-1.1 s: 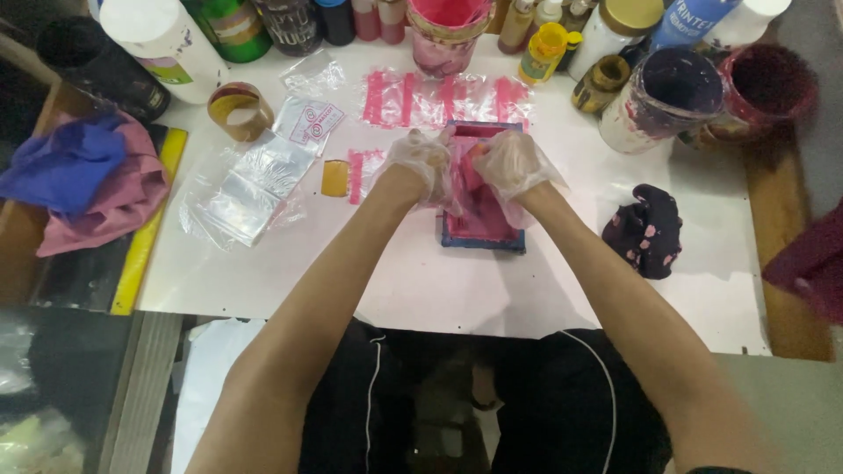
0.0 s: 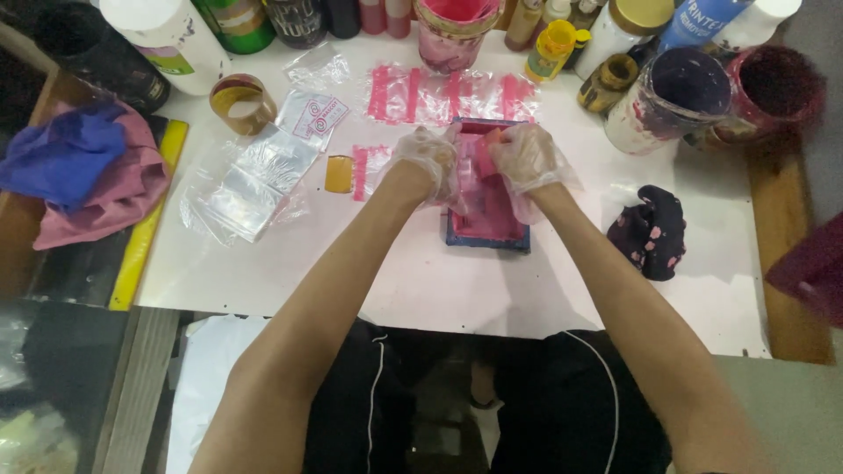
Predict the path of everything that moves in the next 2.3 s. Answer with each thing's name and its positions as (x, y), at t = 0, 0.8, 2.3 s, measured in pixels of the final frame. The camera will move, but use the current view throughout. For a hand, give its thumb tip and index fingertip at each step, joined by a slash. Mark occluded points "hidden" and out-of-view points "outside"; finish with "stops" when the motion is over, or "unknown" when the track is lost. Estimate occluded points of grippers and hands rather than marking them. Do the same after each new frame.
small ink-covered squeegee: (486, 154) (492, 198) (491, 220)
left hand: (463, 197)/(474, 126) (460, 207)/(470, 131) (468, 216)/(466, 130)
right hand: (486, 149)/(493, 150) (502, 203)/(498, 195) (486, 231)/(495, 217)

